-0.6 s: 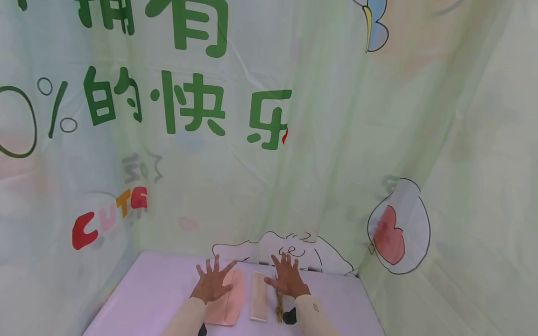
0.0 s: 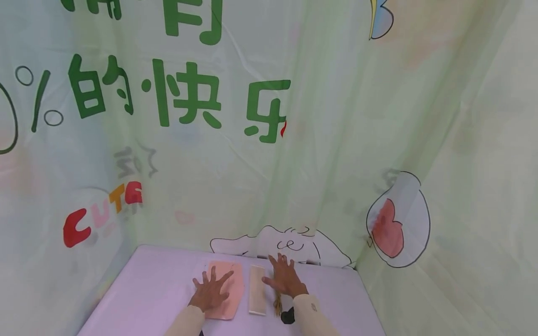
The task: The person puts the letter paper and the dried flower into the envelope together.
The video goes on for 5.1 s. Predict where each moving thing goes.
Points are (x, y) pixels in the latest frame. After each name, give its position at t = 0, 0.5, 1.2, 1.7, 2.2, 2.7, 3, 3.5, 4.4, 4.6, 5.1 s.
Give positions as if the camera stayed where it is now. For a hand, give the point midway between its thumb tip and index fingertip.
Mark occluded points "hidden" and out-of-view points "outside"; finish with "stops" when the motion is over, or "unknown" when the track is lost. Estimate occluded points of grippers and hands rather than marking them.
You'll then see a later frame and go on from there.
folded cream letter paper: (257, 290) (257, 290) (257, 290) (257, 290) (257, 290) (257, 290) (257, 290) (255, 290) (253, 282) (249, 281) (240, 286)
left hand: (244, 280) (241, 289) stops
right hand: (278, 266) (277, 268) (280, 271) (280, 280) (280, 285) (276, 284) (276, 285) (279, 285) (272, 281) (269, 281) (261, 283)

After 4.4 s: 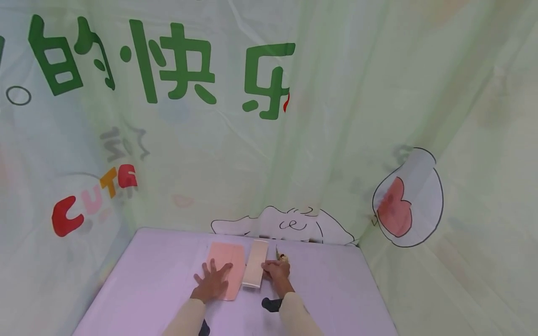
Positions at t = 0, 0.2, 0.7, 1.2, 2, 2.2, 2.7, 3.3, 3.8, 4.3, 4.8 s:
folded cream letter paper: (256, 264) (252, 263) (243, 268) (238, 270) (232, 269) (231, 268) (227, 271) hidden hidden hidden hidden
right hand: (275, 263) (272, 263) (264, 266) (258, 268) (252, 267) (249, 266) (244, 265) (243, 265) (244, 264) (271, 251) (296, 258)

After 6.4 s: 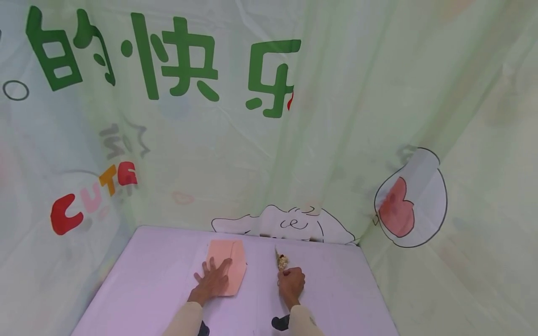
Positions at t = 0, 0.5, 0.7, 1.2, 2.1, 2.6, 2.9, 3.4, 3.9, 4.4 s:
small dried flower bouquet: (282, 267) (278, 259) (272, 256) (250, 256) (236, 262) (233, 261) (231, 259) (230, 260) hidden hidden
right hand: (295, 271) (290, 263) (282, 259) (262, 260) (247, 266) (242, 264) (241, 264) (239, 265) (239, 266) (255, 261)

